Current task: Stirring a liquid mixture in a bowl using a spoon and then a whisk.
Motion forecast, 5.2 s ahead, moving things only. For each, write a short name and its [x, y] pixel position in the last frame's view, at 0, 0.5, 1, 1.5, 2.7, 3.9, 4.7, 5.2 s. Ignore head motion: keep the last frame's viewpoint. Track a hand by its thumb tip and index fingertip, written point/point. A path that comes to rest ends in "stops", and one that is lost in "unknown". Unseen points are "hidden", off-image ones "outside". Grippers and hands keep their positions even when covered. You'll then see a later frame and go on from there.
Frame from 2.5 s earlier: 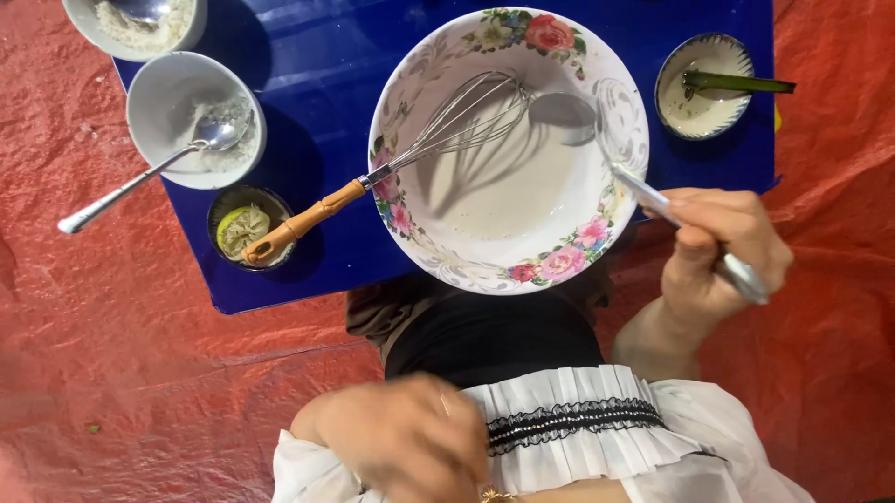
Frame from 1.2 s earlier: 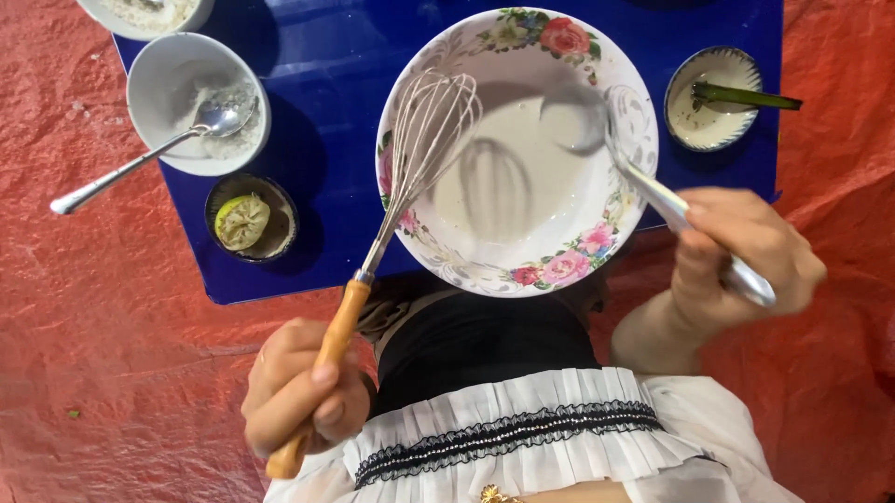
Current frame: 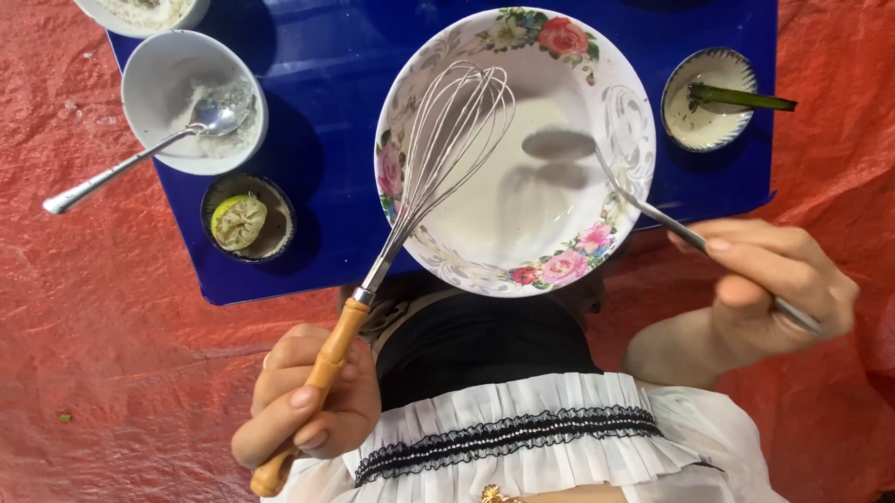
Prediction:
wire whisk with wooden handle: [383, 261] [387, 261] [399, 259] [386, 262] [366, 267] [371, 266] [373, 261] [358, 266]
metal ladle spoon: [660, 217] [572, 171] [628, 271] [510, 215] [517, 212] [588, 226] [611, 179] [522, 226]
left hand: [301, 438]/[304, 403] [316, 438]/[316, 406] [320, 444]/[320, 408] [312, 443]/[312, 410] [299, 448]/[300, 417] [306, 433]/[305, 410] [305, 436]/[305, 402] [289, 446]/[290, 417]
right hand: [729, 291]/[716, 247] [604, 218]/[585, 214] [668, 329]/[649, 299] [526, 281]/[523, 254] [552, 273]/[544, 244] [552, 311]/[588, 287] [651, 210]/[626, 211] [565, 288]/[555, 260]

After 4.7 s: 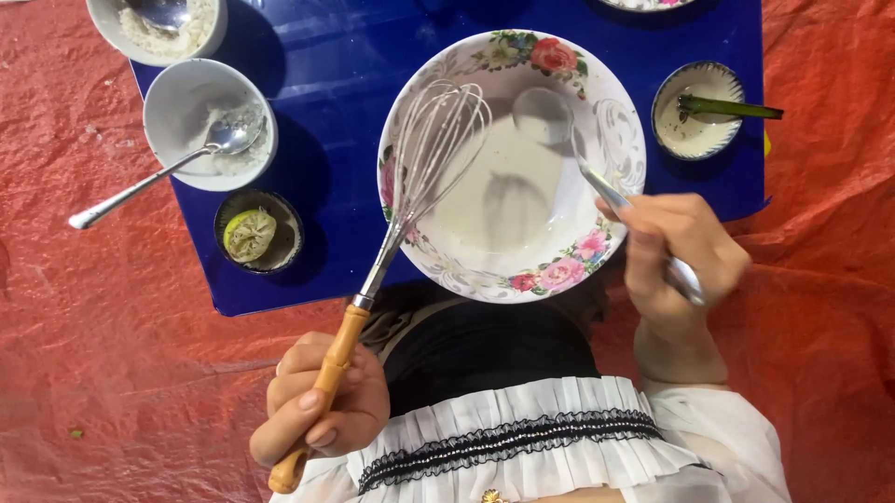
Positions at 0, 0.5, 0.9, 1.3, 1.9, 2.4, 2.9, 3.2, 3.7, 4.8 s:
metal ladle spoon: [604, 190] [521, 236] [655, 253] [562, 174] [647, 238] [516, 213] [596, 224] [549, 168] [634, 254] [626, 232]
left hand: [313, 437]/[314, 405] [299, 447]/[299, 419] [312, 438]/[310, 412] [312, 450]/[312, 422] [316, 437]/[314, 411] [304, 454]/[304, 426] [319, 443]/[320, 415] [320, 444]/[316, 416] [327, 411]/[325, 386] [317, 412]/[316, 391]
right hand: [642, 218]/[620, 220] [563, 295]/[553, 268] [691, 336]/[691, 294] [577, 235]/[578, 199] [684, 310]/[675, 270] [559, 269]/[543, 246] [643, 312]/[625, 273] [577, 211]/[568, 214] [666, 294]/[659, 281] [616, 332]/[641, 258]

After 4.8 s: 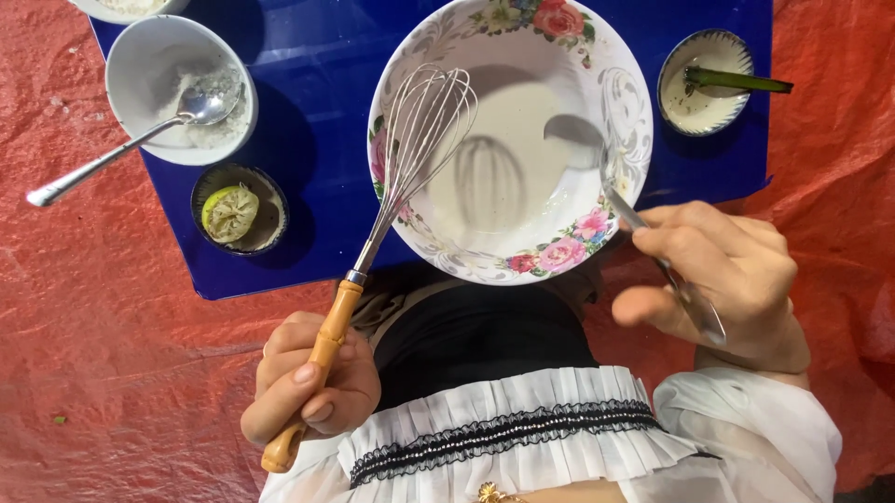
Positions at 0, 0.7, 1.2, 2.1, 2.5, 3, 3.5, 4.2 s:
wire whisk with wooden handle: [371, 249] [370, 253] [362, 256] [362, 248] [352, 243] [357, 244] [371, 240] [376, 241]
metal ladle spoon: [629, 214] [633, 226] [545, 162] [537, 162] [579, 248] [537, 158] [644, 249] [631, 189]
right hand: [618, 318]/[644, 241] [628, 330]/[647, 255] [567, 210]/[560, 183] [552, 227]/[555, 190] [635, 315]/[616, 275] [567, 219]/[560, 187] [684, 329]/[668, 286] [654, 251]/[651, 216]

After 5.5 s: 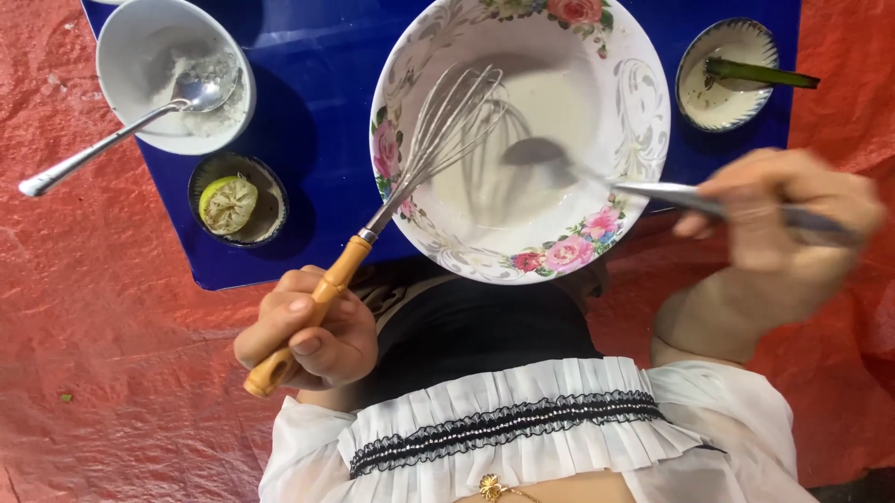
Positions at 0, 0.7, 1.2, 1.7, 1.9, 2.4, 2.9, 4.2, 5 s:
wire whisk with wooden handle: [380, 219] [365, 195] [369, 155] [374, 146] [374, 146] [374, 146] [374, 146] [374, 146] [369, 268]
metal ladle spoon: [664, 193] [673, 184] [685, 181] [685, 179] [689, 175] [686, 170] [675, 166] [681, 191] [665, 183]
left hand: [300, 341]/[297, 327] [263, 288]/[263, 261] [217, 208]/[219, 159] [472, 297]/[480, 285] [476, 280]/[490, 259] [460, 262]/[468, 246] [388, 242]/[394, 235] [424, 335]/[434, 302] [249, 403]/[273, 355]
right hand: [737, 169]/[700, 190] [756, 172]/[725, 187] [760, 221]/[726, 189] [762, 202]/[729, 187] [767, 194]/[737, 186] [766, 175]/[745, 181] [764, 174]/[743, 173] [751, 240]/[730, 201] [726, 225]/[719, 221]

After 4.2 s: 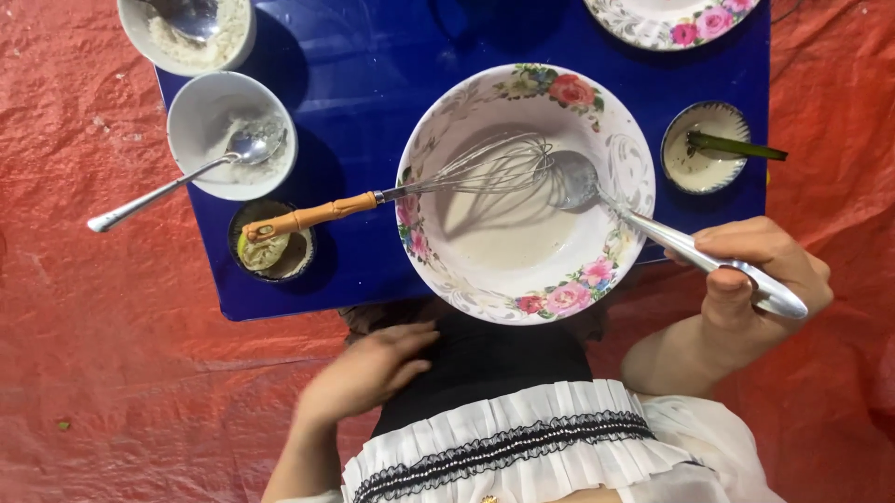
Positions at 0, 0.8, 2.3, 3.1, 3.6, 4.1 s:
wire whisk with wooden handle: [397, 193] [388, 290] [387, 286] [398, 277] [396, 277] [390, 279]
metal ladle spoon: [661, 235] [647, 227] [606, 268] [610, 230] [590, 234] [599, 242]
left hand: [427, 364]/[438, 333] [275, 407]/[298, 366] [224, 446]/[291, 399] [247, 434]/[307, 386] [251, 423]/[311, 377] [245, 417]/[302, 376]
right hand: [722, 279]/[707, 245] [699, 265]/[696, 262] [681, 295]/[649, 290] [666, 249]/[629, 256] [654, 256]/[616, 260] [670, 262]/[635, 267]

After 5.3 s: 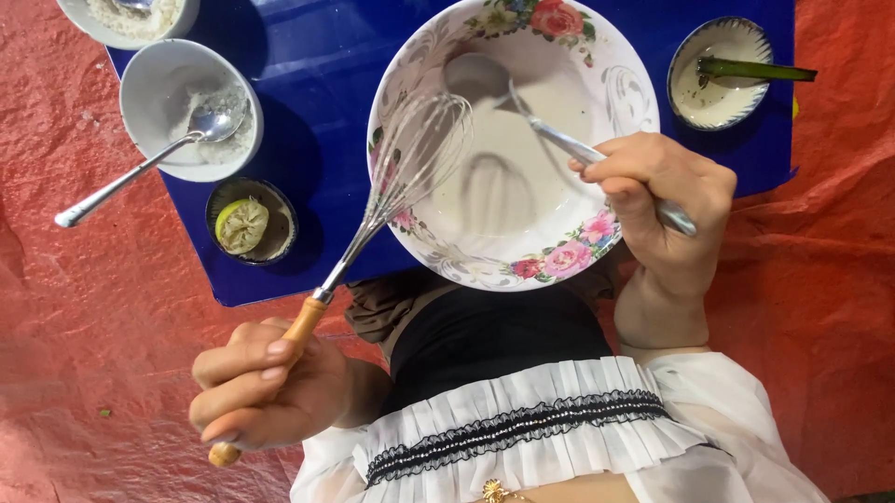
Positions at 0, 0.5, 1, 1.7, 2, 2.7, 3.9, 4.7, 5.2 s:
wire whisk with wooden handle: [341, 267] [340, 272] [337, 274] [342, 268] [347, 270] [355, 275] [371, 280] [361, 291] [367, 279]
metal ladle spoon: [568, 142] [617, 219] [597, 171] [609, 271] [626, 189] [581, 224] [597, 217] stops
left hand: [209, 437]/[266, 381] [196, 442]/[254, 387] [197, 450]/[247, 399] [193, 432]/[251, 380] [204, 430]/[262, 380] [212, 436]/[268, 386] [213, 423]/[272, 383] [216, 429]/[274, 388] [234, 402]/[288, 365]
right hand: [616, 185]/[588, 172] [693, 213]/[658, 228] [605, 251]/[616, 215] [685, 348]/[660, 299] [669, 264]/[661, 223] [631, 272]/[618, 259] [652, 263]/[639, 245] [647, 267]/[635, 252] [652, 263]/[640, 254]

